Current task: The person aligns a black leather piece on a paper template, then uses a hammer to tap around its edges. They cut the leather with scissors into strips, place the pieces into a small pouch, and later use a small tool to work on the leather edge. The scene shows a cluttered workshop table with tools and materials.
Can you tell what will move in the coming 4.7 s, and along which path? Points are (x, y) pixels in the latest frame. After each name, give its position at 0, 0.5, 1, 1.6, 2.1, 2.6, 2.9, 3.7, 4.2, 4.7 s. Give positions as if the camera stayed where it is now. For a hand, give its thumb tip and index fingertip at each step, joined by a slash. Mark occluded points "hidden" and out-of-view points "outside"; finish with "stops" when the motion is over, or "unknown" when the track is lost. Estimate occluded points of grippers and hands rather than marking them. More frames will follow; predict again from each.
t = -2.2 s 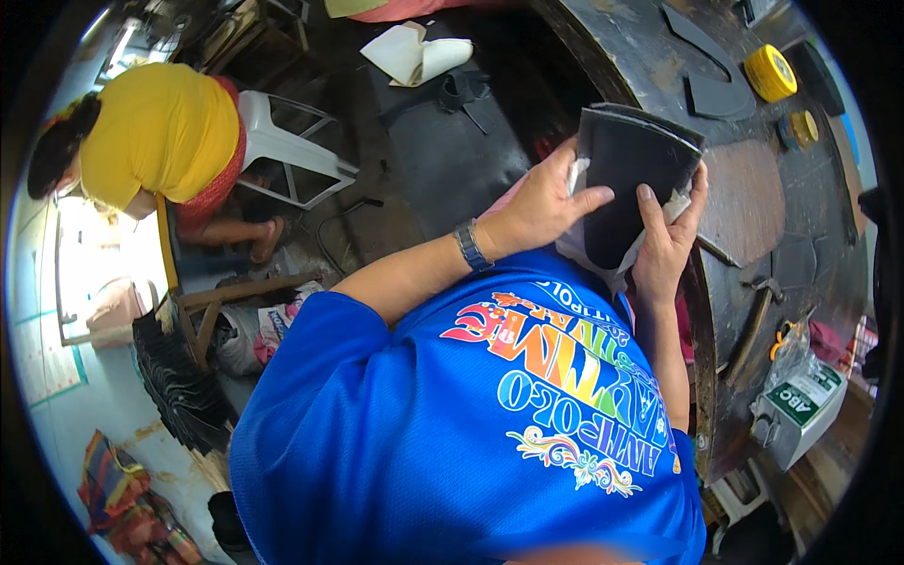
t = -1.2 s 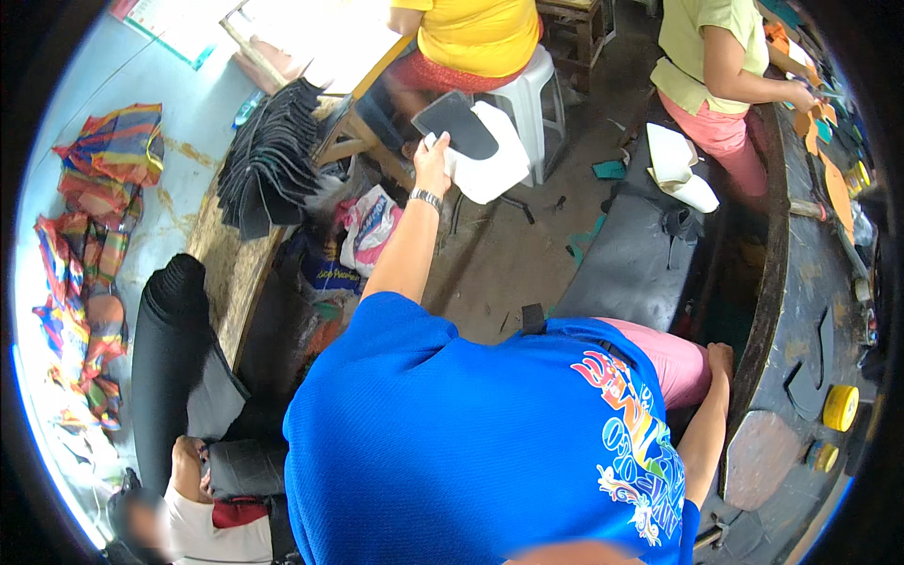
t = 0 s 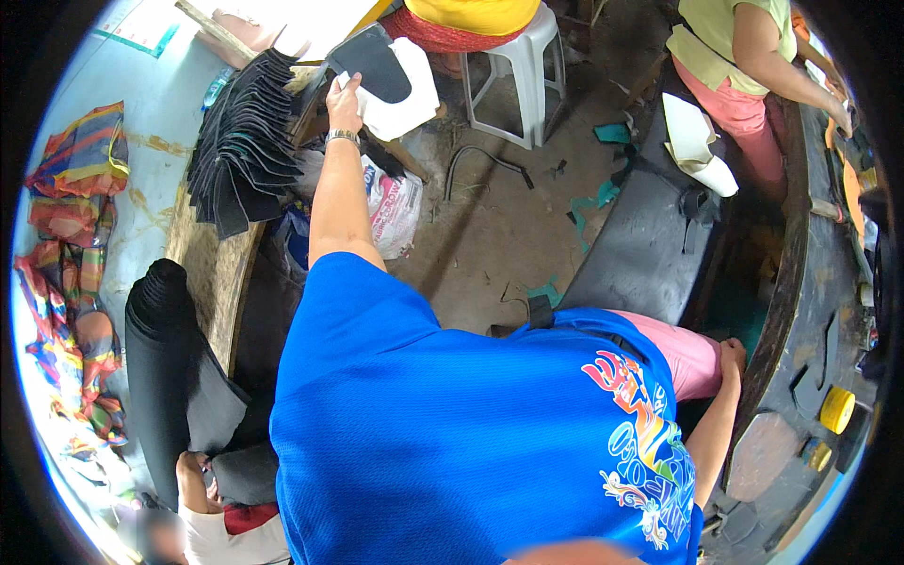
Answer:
stack of black leather pieces with white lining: (381, 78) (347, 63) (344, 97) (654, 196) (709, 311) (726, 335) (727, 361) (723, 340) (697, 306) (662, 257)
left hand: (357, 74)/(353, 69) (324, 55)/(320, 58) (326, 86)/(316, 81) (603, 153)/(603, 147) (703, 283)/(711, 276) (707, 308)/(715, 305) (705, 330)/(715, 332) (687, 310)/(696, 312) (669, 278)/(681, 277) (625, 239)/(629, 233)
right hand: (722, 341)/(724, 341) (722, 344)/(726, 338) (726, 349)/(730, 342) (704, 278)/(717, 261) (704, 277)/(724, 263) (715, 294)/(739, 272) (716, 313)/(750, 278) (745, 282)/(766, 246) (723, 259)/(740, 214) (701, 233)/(717, 209)

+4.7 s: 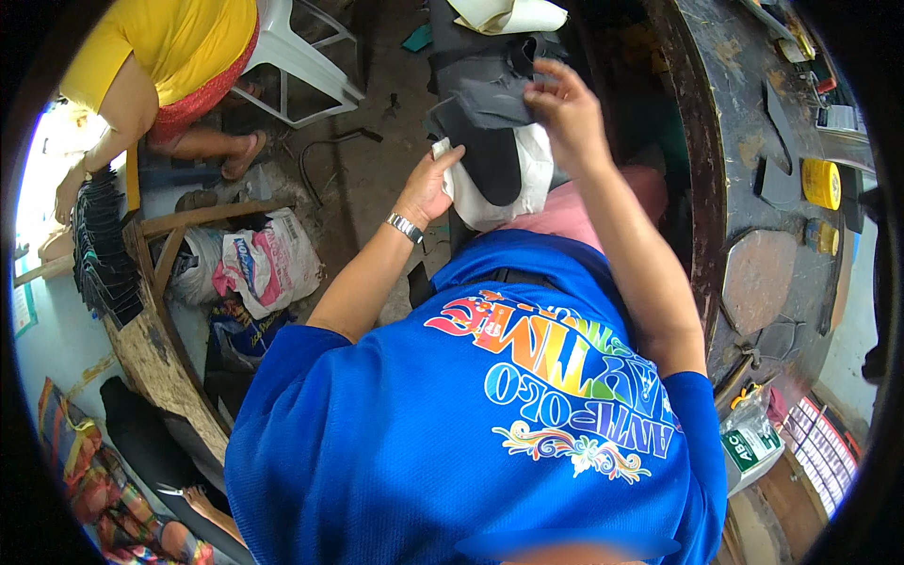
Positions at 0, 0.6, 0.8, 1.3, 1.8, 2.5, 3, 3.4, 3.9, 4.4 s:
stack of black leather pieces with white lining: (492, 155) (302, 156) (156, 222) (154, 310) (149, 308) (156, 295) (156, 295) hidden hidden hidden
black leather crossed strap: (523, 56) (523, 56) (523, 56) (523, 56) (523, 56) (523, 56) (569, 104) (732, 217) (751, 321) (736, 300)
long black leather strip: (473, 53) (473, 53) (473, 53) (473, 53) (473, 53) (473, 53) (494, 74) (741, 185) (783, 314) (772, 298)
left hand: (461, 149)/(464, 139) (294, 138)/(298, 129) (151, 220)/(151, 216) (148, 327)/(164, 331) (142, 315)/(143, 331) (511, 96)/(515, 76) (552, 136)/(559, 120) (659, 250)/(693, 225) (742, 301)/(743, 293) (739, 284)/(749, 271)
right hand: (528, 96)/(532, 59) (540, 113)/(547, 80) (580, 143)/(579, 110) (598, 161)/(605, 127) (602, 169)/(616, 134) (586, 154)/(593, 130) (598, 134)/(607, 115) (718, 221)/(764, 204) (708, 424)/(709, 423) (688, 443)/(691, 444)

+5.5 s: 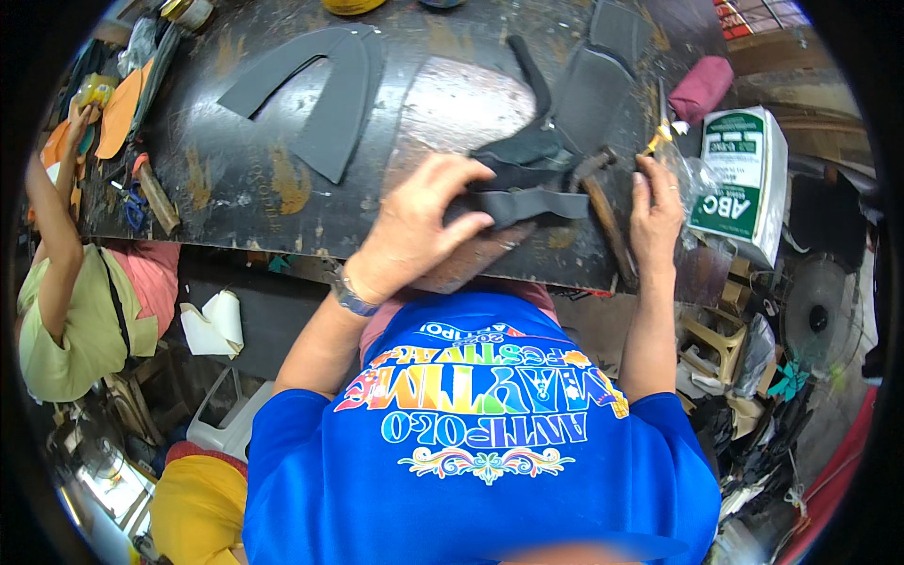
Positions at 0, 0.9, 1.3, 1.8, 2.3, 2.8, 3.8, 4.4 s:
yellow and black scissors: (660, 134) (644, 157) (640, 176) (564, 262) (544, 269) (556, 267) (512, 274) (516, 285)
black leather crossed strap: (516, 205) (509, 186) (506, 206) (498, 222) (520, 163) (529, 139) (477, 160) (479, 160)
left hand: (482, 220)/(483, 173) (497, 219)/(494, 201) (500, 218)/(499, 192) (478, 199)/(472, 170) (493, 178)/(475, 142) (509, 116)/(503, 109) (451, 126)/(472, 121) (452, 126)/(479, 114)
right hand: (641, 178)/(645, 160) (641, 180)/(664, 153) (640, 200)/(658, 174) (563, 291)/(570, 250) (538, 300)/(544, 265) (550, 305)/(557, 246) (518, 297)/(506, 270) (525, 312)/(505, 279)

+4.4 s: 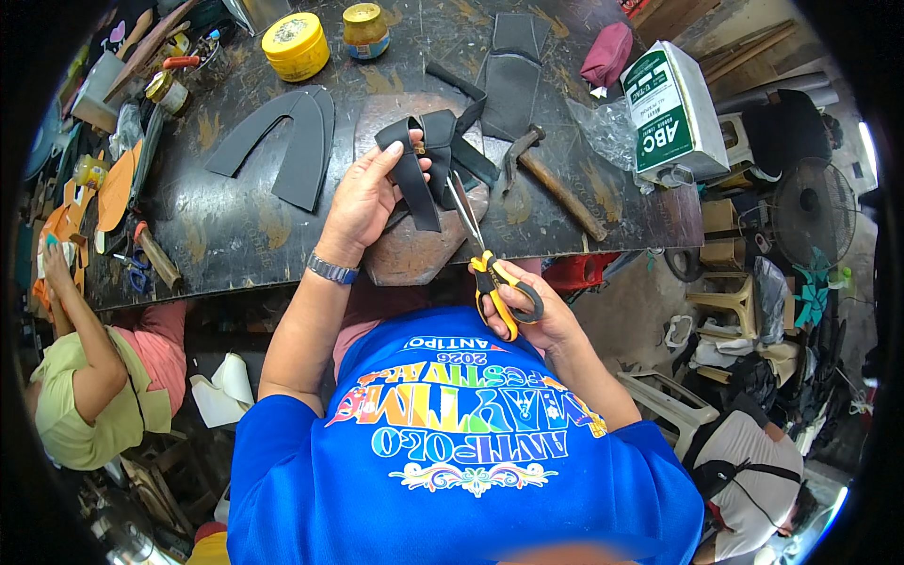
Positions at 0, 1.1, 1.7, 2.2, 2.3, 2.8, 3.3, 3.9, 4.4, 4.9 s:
yellow and black scissors: (483, 263) (474, 240) (471, 230) (529, 174) (528, 148) (478, 166) (459, 186) (453, 147) (469, 130) (448, 236)
black leather crossed strap: (412, 153) (421, 162) (427, 162) (438, 165) (446, 162) (429, 181) (412, 184) (429, 166) (419, 190) (353, 188)
left hand: (393, 145)/(415, 133) (398, 150)/(425, 127) (416, 162)/(442, 144) (432, 166)/(456, 154) (451, 163)/(473, 162) (412, 151)/(443, 142) (389, 159)/(400, 145) (446, 221)/(428, 147) (426, 198)/(421, 165) (350, 173)/(347, 147)
right hand: (499, 286)/(477, 269) (495, 274)/(471, 243) (481, 263)/(469, 233) (506, 219)/(531, 161) (509, 193)/(530, 139) (471, 209)/(480, 156) (452, 235)/(463, 180) (433, 203)/(453, 140) (442, 174)/(468, 127) (473, 261)/(435, 241)

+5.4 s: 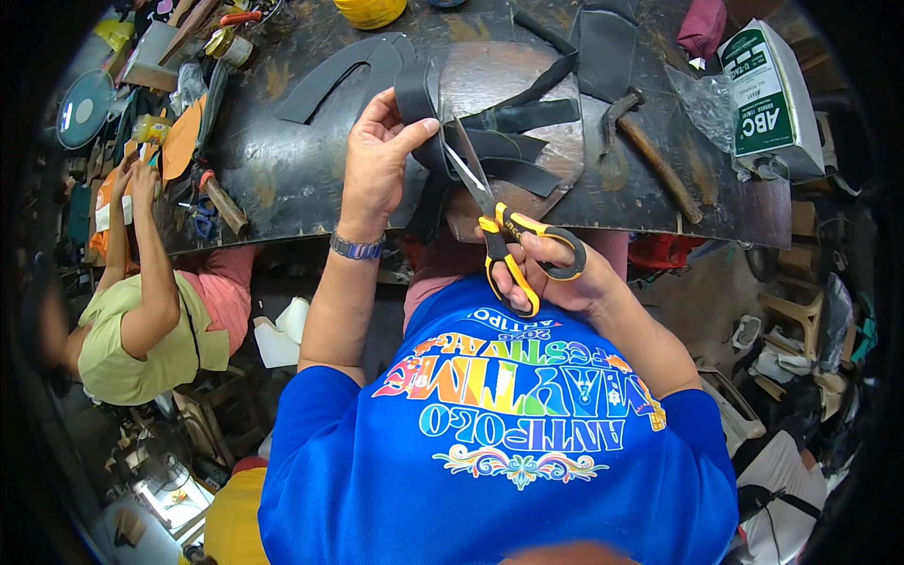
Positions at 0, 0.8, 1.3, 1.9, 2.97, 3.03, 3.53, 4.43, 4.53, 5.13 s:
yellow and black scissors: (494, 218) (476, 217) (478, 211) (517, 175) (524, 152) (534, 187) (533, 195) (582, 187) (587, 186) (542, 175)
black leather crossed strap: (425, 124) (411, 121) (409, 126) (395, 130) (335, 96) stops
black leather crossed strap: (516, 119) (516, 119) (516, 119) (516, 119) (516, 119) (516, 119) (516, 119) (516, 119) (516, 119) (469, 116)
left hand: (433, 125)/(416, 88) (420, 128)/(405, 96) (420, 132)/(404, 101) (377, 101)/(363, 86) (461, 440)/(598, 358) (485, 516)/(620, 424) outside/(670, 543) (530, 245)/(573, 214) (454, 144)/(471, 105) (443, 109)/(448, 89)
right hand: (531, 232)/(480, 227) (489, 237)/(473, 232) (488, 228)/(476, 230) (513, 212)/(511, 188) (518, 231)/(522, 191) (519, 227)/(526, 192) (522, 235)/(528, 197) (550, 229)/(557, 186) (574, 223)/(576, 186) (547, 205)/(537, 182)

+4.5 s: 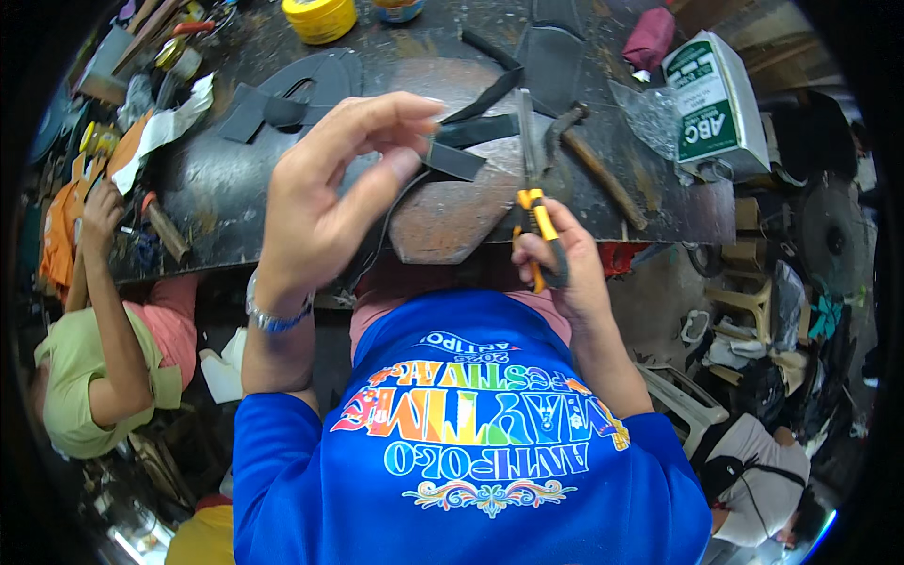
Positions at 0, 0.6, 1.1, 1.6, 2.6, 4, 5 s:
yellow and black scissors: (533, 201) (487, 192) (502, 184) (457, 127) (624, 126) (511, 142) (499, 231)
black leather crossed strap: (445, 148) (414, 134) (358, 109) (411, 148) (311, 118) (450, 154) (388, 149)
left hand: (405, 162)/(423, 121) (388, 127)/(393, 107) (338, 84)/(358, 76) (405, 109)/(408, 95) (309, 120)/(323, 102) (461, 180)/(460, 148) (410, 166)/(400, 141)
right hand: (521, 238)/(521, 201) (493, 221)/(481, 199) (504, 215)/(495, 190) (439, 180)/(456, 121) (629, 151)/(653, 114) (488, 200)/(519, 130) (534, 256)/(495, 222)

